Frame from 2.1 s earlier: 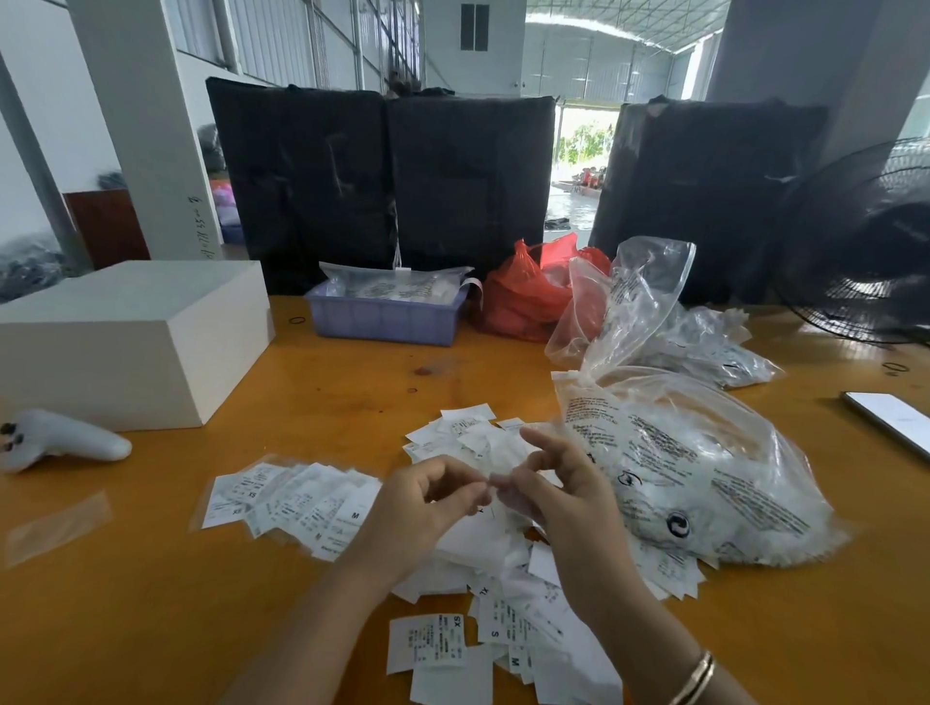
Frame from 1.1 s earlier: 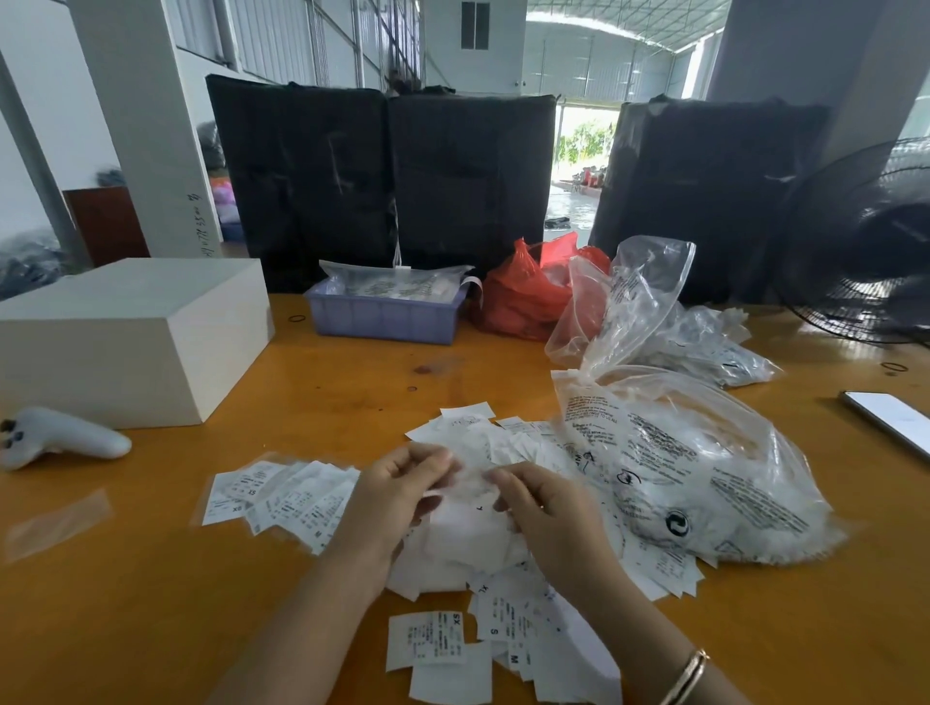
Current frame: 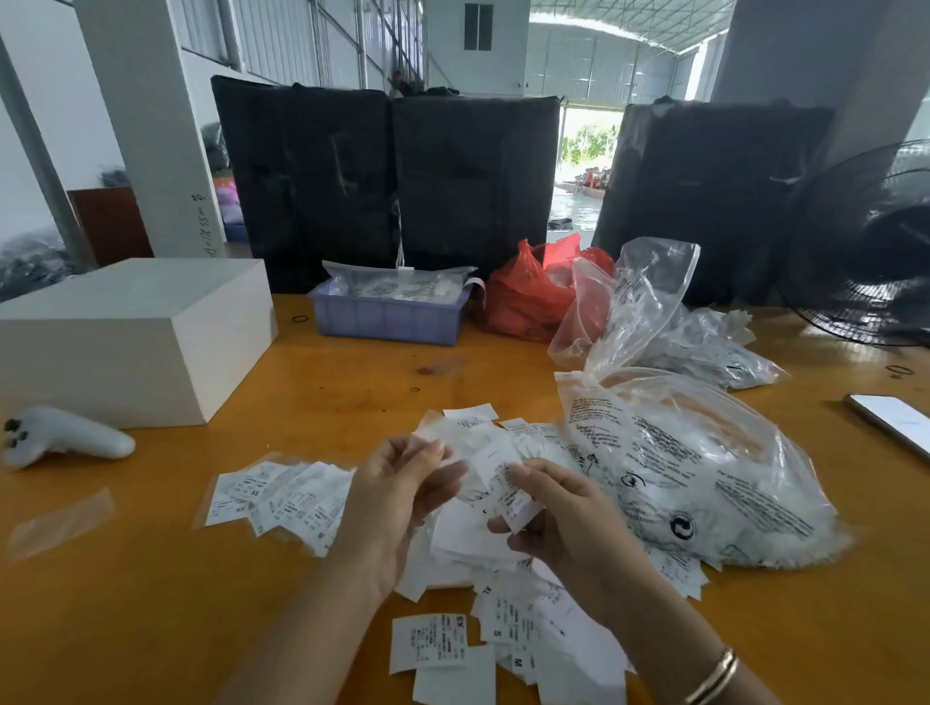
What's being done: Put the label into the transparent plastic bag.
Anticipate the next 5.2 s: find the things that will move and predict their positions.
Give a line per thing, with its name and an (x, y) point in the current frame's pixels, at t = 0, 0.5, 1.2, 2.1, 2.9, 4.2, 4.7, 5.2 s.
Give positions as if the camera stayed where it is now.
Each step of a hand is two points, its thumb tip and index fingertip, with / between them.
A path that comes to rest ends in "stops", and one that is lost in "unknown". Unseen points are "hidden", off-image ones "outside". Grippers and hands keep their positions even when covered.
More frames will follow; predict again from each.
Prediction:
small clear plastic bag: (448, 445) (469, 493) (482, 477) (479, 498) (483, 502) (489, 511) (485, 506) (479, 497)
white printed label: (504, 481) (499, 491) (539, 465) (552, 453) (544, 452) (544, 452) (532, 460) (498, 476)
left hand: (441, 447)/(435, 447) (487, 510)/(489, 477) (467, 478)/(475, 443) (480, 466)/(486, 472) (487, 473)/(492, 481) (505, 490)/(504, 491) (497, 486)/(499, 483) (492, 476)/(495, 474)
right hand: (503, 473)/(495, 484) (498, 482)/(488, 483) (537, 461)/(556, 410) (549, 448)/(537, 426) (521, 460)/(526, 446) (523, 458)/(526, 447) (517, 464)/(517, 457) (520, 465)/(520, 449)

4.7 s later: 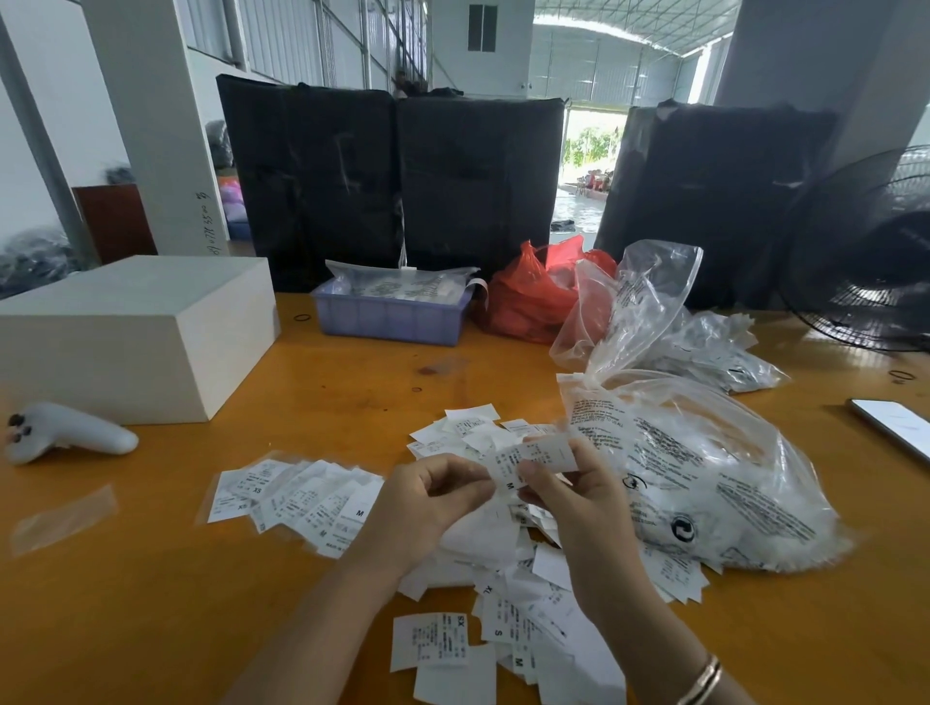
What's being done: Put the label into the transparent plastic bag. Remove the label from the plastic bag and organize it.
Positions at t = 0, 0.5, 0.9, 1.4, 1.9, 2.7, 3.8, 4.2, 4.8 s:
small clear plastic bag: (485, 506) (479, 497) (475, 501) (380, 522) hidden hidden hidden hidden hidden
white printed label: (533, 461) (498, 476) (473, 503) (380, 527) hidden hidden hidden hidden hidden
small clear plastic bag: hidden hidden hidden hidden hidden hidden (483, 489) (488, 490) (436, 455)
left hand: (498, 486)/(500, 483) (493, 476)/(496, 474) (482, 465)/(489, 467) (379, 457)/(386, 456) (413, 459)/(403, 437) (437, 463)/(438, 452) (468, 469)/(472, 474) (475, 459)/(476, 453) (439, 448)/(439, 439)
right hand: (518, 464)/(518, 457) (521, 465)/(521, 449) (503, 477)/(490, 476) (627, 426)/(606, 405) (674, 462)/(653, 427) (668, 434)/(661, 404) (492, 488)/(485, 497) (493, 481)/(505, 508) (467, 530)/(457, 500)

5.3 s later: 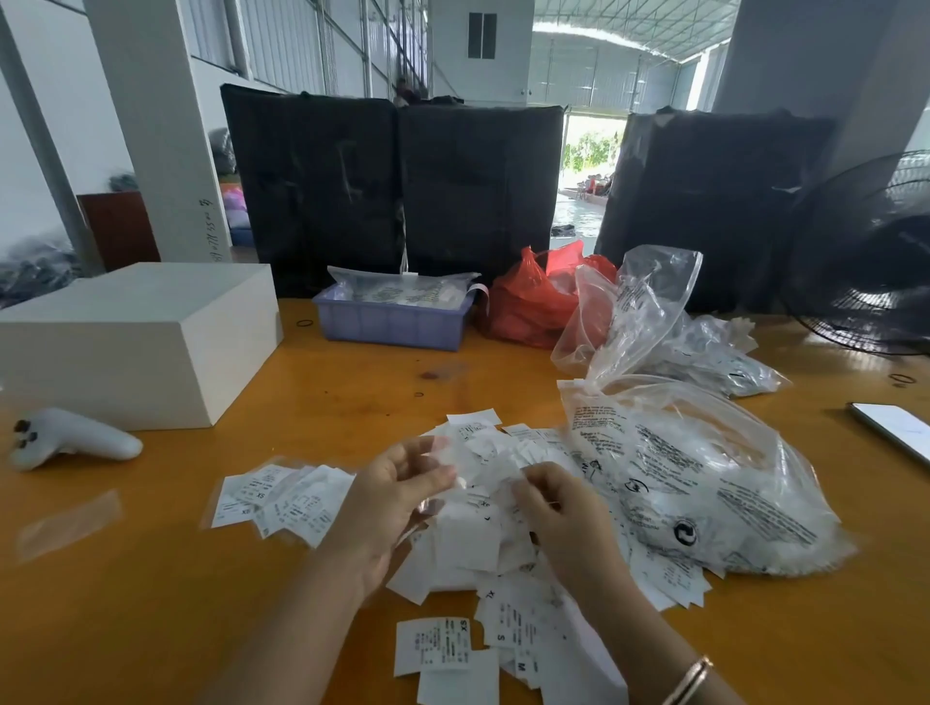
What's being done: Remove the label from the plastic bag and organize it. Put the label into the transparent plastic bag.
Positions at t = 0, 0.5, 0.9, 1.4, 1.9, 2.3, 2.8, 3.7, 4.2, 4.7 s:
small clear plastic bag: (453, 468) (487, 493) (486, 512) (495, 518) (493, 511) (484, 509) (475, 504) (382, 526) (363, 521) (342, 515)
white printed label: (506, 480) (546, 477) (567, 450) (547, 468) (543, 471) (516, 482) (474, 508) (383, 530) (364, 524) (342, 518)
left hand: (454, 468)/(449, 442) (483, 492)/(485, 459) (494, 500)/(497, 473) (500, 502)/(505, 476) (495, 494)/(497, 468) (497, 489)/(499, 471) (484, 483)/(487, 465) (369, 465)/(364, 438) (423, 467)/(427, 457) (470, 451)/(499, 463)
right hand: (511, 479)/(504, 492) (546, 467)/(539, 432) (539, 463)/(584, 404) (528, 464)/(534, 460) (522, 468)/(537, 483) (495, 481)/(512, 494) (495, 487)/(492, 486) (680, 469)/(661, 433) (661, 442)/(651, 415) (519, 478)/(521, 438)

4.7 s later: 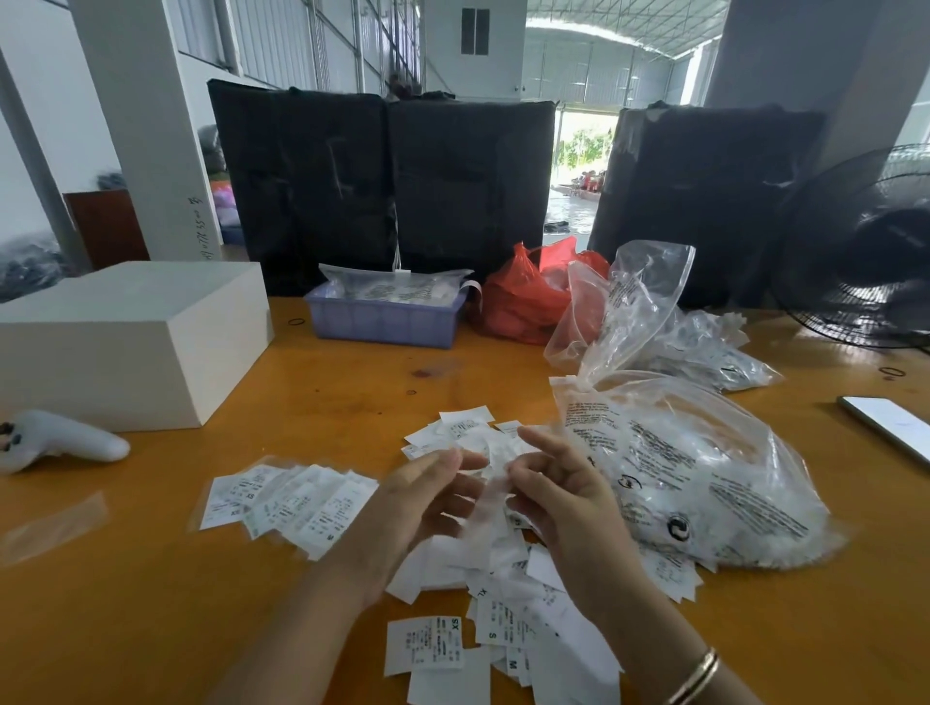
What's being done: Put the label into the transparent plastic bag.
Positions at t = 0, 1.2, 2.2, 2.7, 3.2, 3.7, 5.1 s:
small clear plastic bag: (491, 509) (474, 472) (396, 451) (433, 461) (442, 456) (445, 457) (457, 476)
white printed label: hidden hidden hidden (505, 473) (495, 485) (501, 477) (452, 474)
left hand: (460, 448)/(491, 460) (460, 474)/(458, 472) (415, 450)/(415, 435) (443, 469)/(436, 450) (442, 458)/(434, 440) (441, 461)/(433, 442) (470, 476)/(456, 445)
right hand: (510, 475)/(512, 435) (501, 474)/(490, 485) (469, 521)/(455, 522) (511, 483)/(515, 444) (502, 479)/(499, 460) (507, 474)/(503, 448) (487, 484)/(494, 451)

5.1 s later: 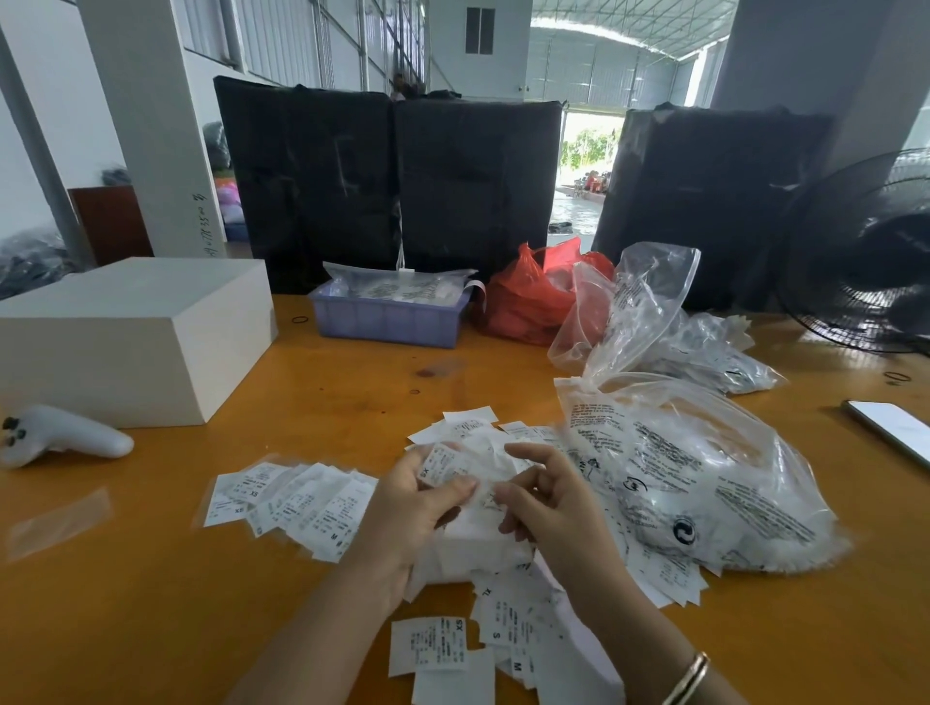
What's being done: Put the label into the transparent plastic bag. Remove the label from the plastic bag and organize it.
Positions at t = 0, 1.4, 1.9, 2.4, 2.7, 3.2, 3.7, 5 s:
small clear plastic bag: (465, 477) (347, 493) stops
white printed label: (461, 475) (347, 493) stops
small clear plastic bag: hidden (507, 471) (486, 479) (476, 468) (407, 443) (437, 451) (467, 457) (479, 465)
left hand: (476, 476)/(462, 445) (498, 473)/(502, 447) (477, 471)/(476, 478) (454, 457)/(458, 467) (417, 434)/(426, 447) (437, 441)/(446, 459) (457, 450)/(462, 464) (481, 473)/(480, 468)
right hand: (493, 485)/(500, 452) (533, 466)/(535, 426) (499, 490)/(490, 460) (498, 474)/(490, 490) (456, 537)/(452, 516) (526, 475)/(522, 477) (533, 468)/(539, 436) (501, 487)/(500, 493)

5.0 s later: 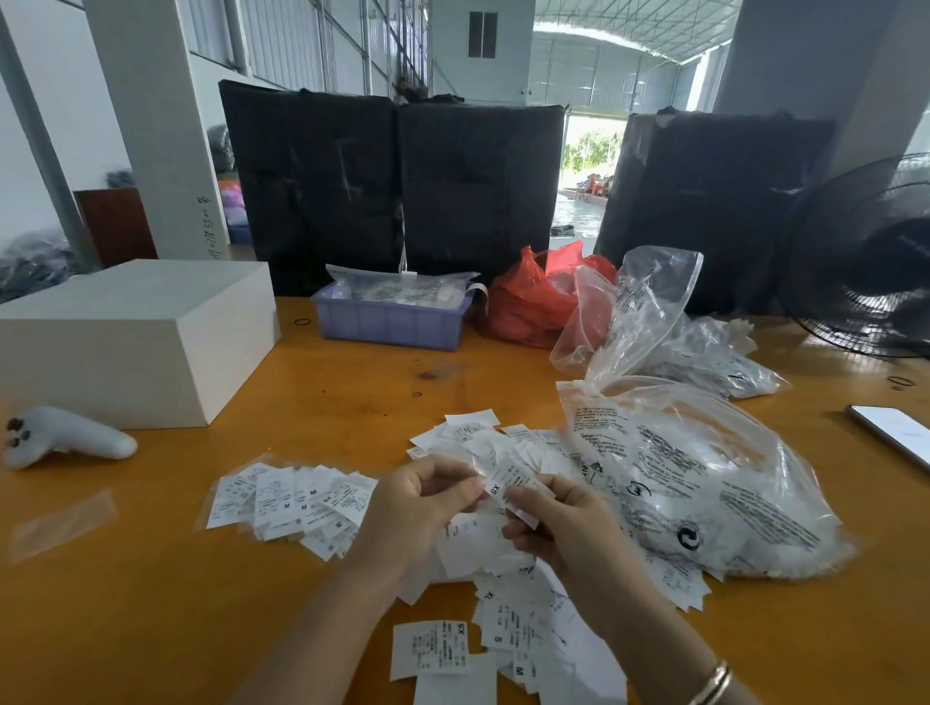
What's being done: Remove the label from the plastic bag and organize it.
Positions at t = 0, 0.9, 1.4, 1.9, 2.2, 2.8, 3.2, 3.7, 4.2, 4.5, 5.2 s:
white printed label: (516, 490) (513, 498) (516, 492) (509, 495) (515, 487) (506, 498) (503, 502) (505, 514) (515, 488) (502, 502) (502, 501)
left hand: (483, 477)/(482, 472) (470, 459)/(475, 469) (471, 456)/(477, 462) (476, 469)/(479, 462) (473, 470)/(474, 471) (476, 467)/(465, 468) (484, 468)/(474, 466) (484, 482)/(488, 473) (461, 461)/(465, 454) (470, 466)/(471, 459) (469, 461)/(466, 466)
right hand: (502, 490)/(502, 497) (502, 494)/(497, 512) (509, 484)/(506, 509) (499, 486)/(504, 514) (504, 479)/(498, 501) (498, 484)/(496, 510) (494, 492)/(486, 515) (494, 492)/(500, 531) (503, 482)/(495, 486) (489, 495)/(480, 501) (492, 494)/(481, 512)

